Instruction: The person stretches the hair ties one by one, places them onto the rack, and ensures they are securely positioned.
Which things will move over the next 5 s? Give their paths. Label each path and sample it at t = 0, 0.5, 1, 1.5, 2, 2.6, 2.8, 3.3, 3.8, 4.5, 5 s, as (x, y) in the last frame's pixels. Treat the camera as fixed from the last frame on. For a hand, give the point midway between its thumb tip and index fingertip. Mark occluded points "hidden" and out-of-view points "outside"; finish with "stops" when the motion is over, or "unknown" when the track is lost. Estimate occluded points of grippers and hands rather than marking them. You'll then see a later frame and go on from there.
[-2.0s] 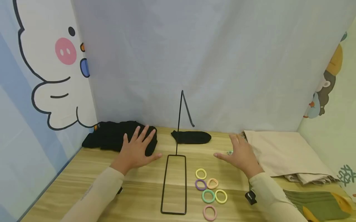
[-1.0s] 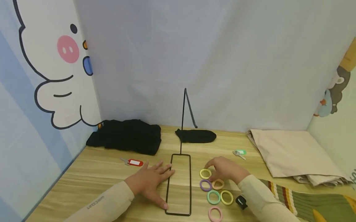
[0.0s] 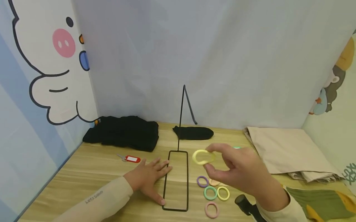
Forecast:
yellow hair tie: (202, 157) (194, 155) (167, 197) (167, 197) (168, 195) (194, 160) (202, 135) (187, 106) stops
peach hair tie: (214, 183) (214, 183) (214, 183) (214, 183) (214, 183) (214, 183) (214, 183) (214, 183) (214, 183) (213, 179) (213, 171)
right hand: (203, 155) (199, 114) (192, 157) (167, 192) (165, 193) (191, 157) (198, 136) (195, 118) (205, 151) (209, 177) (208, 169)

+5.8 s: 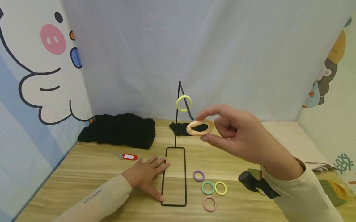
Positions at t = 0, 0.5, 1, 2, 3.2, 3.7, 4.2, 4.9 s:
peach hair tie: (200, 128) (184, 104) stops
purple hair tie: (199, 176) (199, 176) (199, 176) (198, 175) (193, 115) (184, 106) stops
right hand: (197, 130) (194, 104) (202, 130) (196, 173) (192, 119) (195, 125) (207, 159) (217, 185)

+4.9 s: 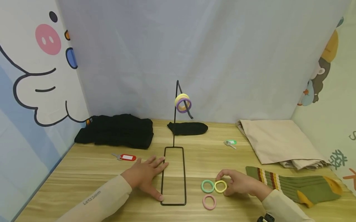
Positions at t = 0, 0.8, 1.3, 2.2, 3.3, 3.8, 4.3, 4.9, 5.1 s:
yellow hair tie: (220, 186) (205, 158) (197, 129) (184, 107) stops
green hair tie: (207, 186) (207, 186) (207, 186) (207, 186) (207, 186) (206, 176) (201, 157) (194, 122) (187, 119)
right hand: (216, 183) (201, 157) (195, 131) (196, 129) (204, 183) (202, 173) (198, 156) (194, 124) (191, 121)

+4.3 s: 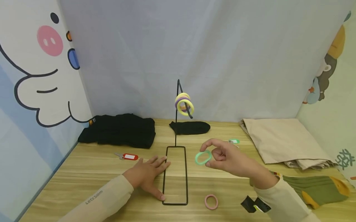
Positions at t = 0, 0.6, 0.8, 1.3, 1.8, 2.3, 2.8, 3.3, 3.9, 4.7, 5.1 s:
green hair tie: (203, 157) (196, 122) (189, 119) (186, 109) stops
pink hair tie: (211, 202) (211, 202) (211, 202) (211, 202) (211, 202) (211, 202) (210, 201) (209, 200) (206, 191) (204, 182) (200, 172)
right hand: (200, 156) (195, 124) (192, 121) (195, 130) (197, 163) (205, 190) (208, 198) (206, 197) (203, 189) (200, 178) (196, 170)

